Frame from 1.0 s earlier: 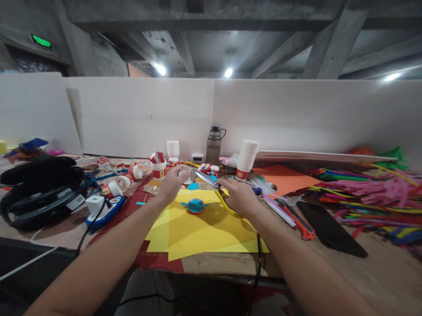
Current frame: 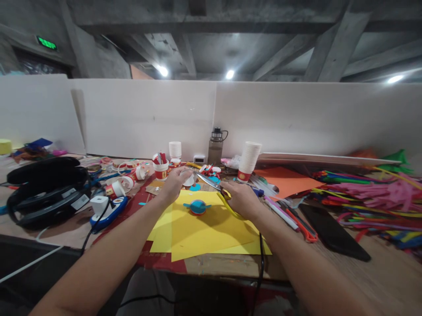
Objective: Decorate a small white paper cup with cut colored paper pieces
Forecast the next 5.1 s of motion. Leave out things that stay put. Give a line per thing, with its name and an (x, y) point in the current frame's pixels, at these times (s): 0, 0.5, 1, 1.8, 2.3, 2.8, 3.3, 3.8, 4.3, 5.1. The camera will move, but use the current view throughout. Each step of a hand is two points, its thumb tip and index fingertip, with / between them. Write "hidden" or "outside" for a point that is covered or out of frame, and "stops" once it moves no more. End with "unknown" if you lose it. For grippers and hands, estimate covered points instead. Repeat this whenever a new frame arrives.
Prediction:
small white paper cup base: (189, 179) (191, 174) (203, 180) (214, 193) (216, 192) (196, 172) (190, 171) (194, 175) (193, 171) (193, 170)
left hand: (195, 170)/(193, 176) (193, 170)/(192, 170) (204, 178)/(201, 175) (215, 193)/(213, 192) (217, 193)/(218, 193) (197, 177)/(196, 164) (188, 173)/(193, 159) (192, 173)/(197, 166) stops
right hand: (224, 194)/(220, 189) (222, 188)/(221, 185) (209, 191)/(210, 188) (220, 193)/(217, 186) (219, 193)/(214, 184) (219, 193)/(216, 180) (210, 198)/(211, 201) (209, 200)/(210, 204) (209, 200)/(212, 205) (210, 200)/(213, 208)

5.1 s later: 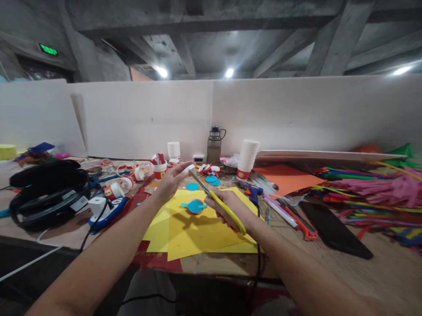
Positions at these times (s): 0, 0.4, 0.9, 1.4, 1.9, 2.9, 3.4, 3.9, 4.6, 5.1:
small white paper cup base: (189, 169) (189, 169) (187, 170) (187, 171) (188, 172) (186, 172) (184, 173) (186, 179) stops
left hand: (190, 172)/(193, 163) (190, 172)/(193, 163) (188, 173)/(193, 164) (189, 172)/(193, 164) (189, 173)/(194, 165) (190, 173)/(190, 171) (188, 170)/(188, 171) (190, 174)/(189, 176) stops
right hand: (205, 199)/(209, 207) (205, 199)/(210, 208) (201, 204)/(210, 209) (204, 199)/(208, 207) (206, 199)/(206, 206) (204, 197)/(206, 207) (210, 196)/(212, 198) (214, 200)/(213, 192) (213, 201)/(212, 192) (217, 200)/(213, 188)

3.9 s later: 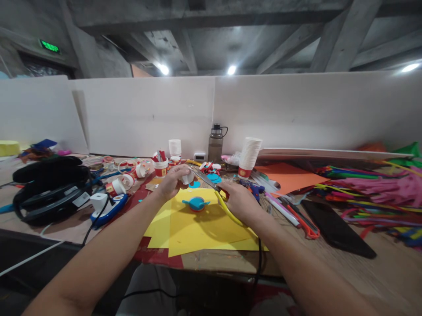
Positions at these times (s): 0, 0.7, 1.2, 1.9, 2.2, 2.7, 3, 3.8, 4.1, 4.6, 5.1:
left hand: (191, 171)/(190, 173) (190, 171)/(189, 174) (191, 173)/(190, 174) (193, 173)/(193, 176) (193, 174)/(192, 178) (194, 174)/(192, 178) (194, 174)/(191, 178) (191, 174)/(190, 177) (191, 175)/(190, 178) (192, 174)/(190, 178) (196, 177)/(194, 181)
right hand: (215, 197)/(214, 190) (214, 199)/(213, 189) (219, 197)/(214, 185) (224, 197)/(216, 185) (221, 196)/(215, 187) (221, 196)/(214, 189) (218, 199)/(214, 194) (219, 198)/(214, 187) (220, 198)/(214, 187) (219, 198)/(213, 188) (221, 190)/(218, 188)

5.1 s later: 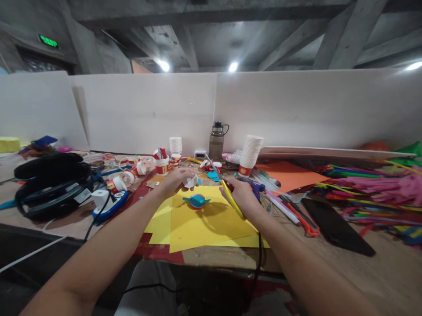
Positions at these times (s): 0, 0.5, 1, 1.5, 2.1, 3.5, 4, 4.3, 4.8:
small white paper cup base: (191, 181) (201, 194) (205, 198) (199, 177) (198, 175) (198, 169) (203, 182) (203, 183) (206, 184)
yellow and red scissors: (223, 182) (225, 182) (221, 184) (232, 178) (226, 191) (228, 210) stops
left hand: (196, 174)/(194, 179) (209, 187)/(205, 193) (213, 192)/(210, 196) (201, 174)/(201, 174) (197, 173)/(197, 167) (197, 171)/(197, 169) (203, 182)/(207, 181) (204, 183)/(206, 182) (193, 169)/(191, 173)
right hand: (222, 188)/(219, 186) (216, 187)/(216, 173) (215, 192)/(211, 181) (226, 185)/(225, 170) (229, 198)/(228, 194) (194, 198)/(196, 179) (198, 193)/(197, 171) (198, 195)/(197, 174) (198, 192)/(202, 178)

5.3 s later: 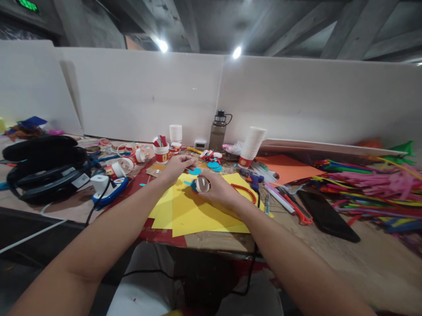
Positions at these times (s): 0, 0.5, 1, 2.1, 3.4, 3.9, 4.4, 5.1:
small white paper cup base: (202, 184) (213, 165) (212, 167) (211, 170) (209, 174) (205, 195) stops
cup piece with blue paper top and wings: (194, 186) (206, 162) (205, 164) (204, 163) (196, 157) (194, 154) (197, 154) (198, 156)
left hand: (197, 159)/(195, 163) (197, 154)/(206, 154) (206, 170)/(211, 156) (206, 175)/(212, 159) (194, 155)/(195, 155) (189, 151)/(194, 153) (194, 155)/(195, 146) (192, 155)/(197, 153)
right hand: (197, 193)/(197, 182) (206, 175)/(210, 157) (204, 175)/(208, 157) (202, 179)/(212, 162) (205, 176)/(213, 172) (207, 179)/(211, 181) (247, 182)/(250, 179) (250, 176)/(254, 177)

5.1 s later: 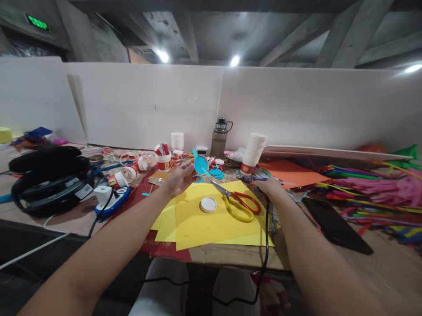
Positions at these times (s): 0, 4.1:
blue hot glue gun: (257, 178) (236, 165)
right hand: (253, 183)/(257, 185) (230, 179)/(228, 174)

